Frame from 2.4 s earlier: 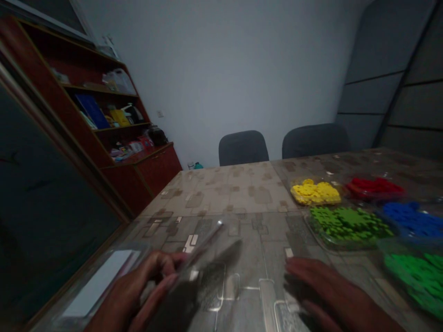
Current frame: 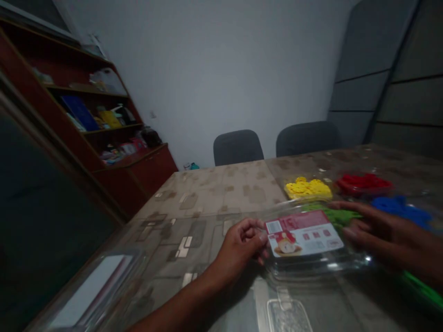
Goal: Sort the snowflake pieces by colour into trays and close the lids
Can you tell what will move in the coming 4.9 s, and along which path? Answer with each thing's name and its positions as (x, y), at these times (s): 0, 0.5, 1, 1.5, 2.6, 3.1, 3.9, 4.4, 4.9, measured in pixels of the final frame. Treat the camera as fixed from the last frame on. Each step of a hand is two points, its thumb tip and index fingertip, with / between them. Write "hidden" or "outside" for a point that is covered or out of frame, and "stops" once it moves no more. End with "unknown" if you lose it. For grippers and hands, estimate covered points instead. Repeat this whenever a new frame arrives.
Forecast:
clear plastic lid with red and white label: (311, 240) (308, 226) (317, 216) (327, 216) (281, 253) (259, 272) (267, 287) (257, 280) (251, 286)
clear tray of lime green snowflake pieces: (336, 221) (336, 221) (336, 221) (332, 225) (282, 260) (260, 277) (267, 290) (257, 287) (253, 292)
left hand: (269, 230)/(262, 229) (283, 220)/(275, 220) (289, 206)/(287, 204) unknown

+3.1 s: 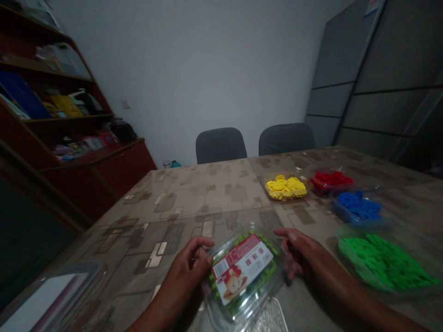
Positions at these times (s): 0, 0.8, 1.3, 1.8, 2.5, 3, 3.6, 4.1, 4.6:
clear plastic lid with red and white label: (244, 273) (252, 288) (242, 283) (236, 289) (231, 296) (229, 300) stops
clear tray of lime green snowflake pieces: (245, 280) (252, 295) (241, 292) (236, 298) (232, 304) (231, 308) stops
left hand: (216, 252)/(211, 248) (234, 271)/(232, 243) (245, 240)/(261, 232) (214, 250)/(225, 249) (205, 259)/(208, 260) (200, 267)/(207, 264) (201, 267)/(211, 262) (203, 265)/(210, 264) (202, 269)/(208, 265)
right hand: (285, 232)/(276, 235) (272, 238)/(275, 258) (279, 260)/(288, 292) (276, 275)/(280, 295) (278, 280)/(278, 291) (278, 288)/(281, 301) (288, 306)/(293, 319) (286, 307)/(293, 318) (275, 284)/(284, 307)

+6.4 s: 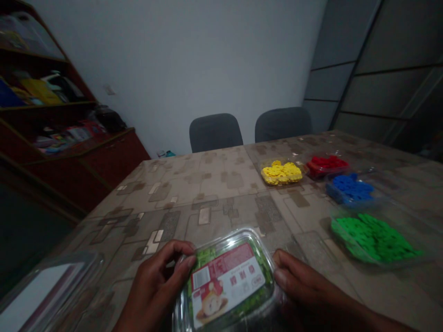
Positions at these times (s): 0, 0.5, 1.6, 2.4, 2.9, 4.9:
clear plastic lid with red and white label: (226, 283) (226, 278) (226, 278) (232, 272) (235, 270) (239, 271)
clear tray of lime green snowflake pieces: (227, 290) (228, 286) (227, 285) (232, 280) (235, 278) (239, 278)
left hand: (195, 255)/(194, 262) (199, 245)/(195, 250) (200, 251)/(196, 249) (199, 250)/(193, 245) (202, 248)/(199, 236) (206, 256)/(203, 246)
right hand: (273, 267)/(281, 284) (268, 261)/(278, 279) (273, 263)/(280, 283) (275, 255)/(276, 276) (274, 258)/(263, 235) (280, 239)/(268, 223)

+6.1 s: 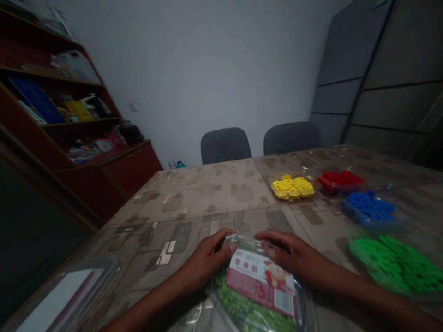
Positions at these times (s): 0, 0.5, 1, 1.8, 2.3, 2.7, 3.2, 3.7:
clear plastic lid with red and white label: (258, 287) (273, 306) (266, 306) (266, 306) (267, 302) stops
clear tray of lime green snowflake pieces: (255, 295) (276, 318) (269, 318) (266, 310) (269, 309) stops
right hand: (265, 250)/(253, 240) (283, 252)/(272, 237) (320, 281)/(300, 266) (294, 270)/(293, 253) (290, 257)/(295, 264) (284, 247)/(288, 254) (285, 248)/(276, 240) (290, 256)/(272, 247)

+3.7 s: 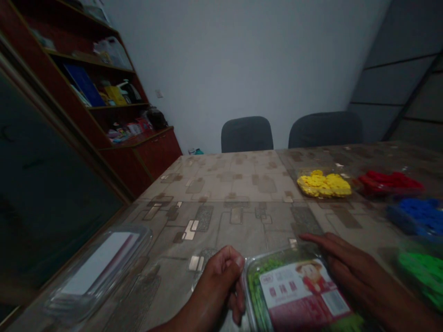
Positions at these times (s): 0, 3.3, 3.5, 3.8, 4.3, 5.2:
clear plastic lid with red and white label: (299, 295) (303, 293) (311, 290) (305, 287) (309, 293) (307, 296)
clear tray of lime green snowflake pieces: (299, 302) (299, 297) (308, 296) (304, 295) (306, 299) (305, 302)
right hand: (325, 255)/(301, 243) (336, 258)/(327, 258) (335, 250)/(331, 258) (322, 241)/(314, 243) (328, 252)/(318, 250) (325, 252)/(315, 253)

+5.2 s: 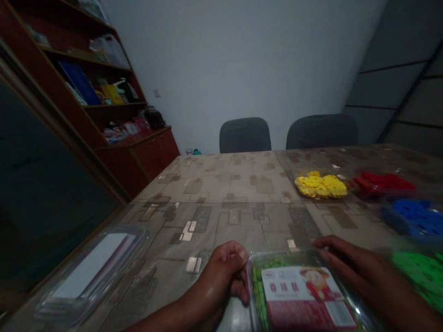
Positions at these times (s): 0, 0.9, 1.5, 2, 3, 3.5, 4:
left hand: (252, 252)/(246, 265) (251, 248)/(247, 265) (255, 256)/(245, 267) (252, 253)/(245, 268) (253, 257)/(247, 275) (253, 264)/(250, 269) (265, 296)/(256, 271)
right hand: (322, 252)/(312, 253) (318, 253)/(303, 250) (314, 249)/(304, 248) unknown

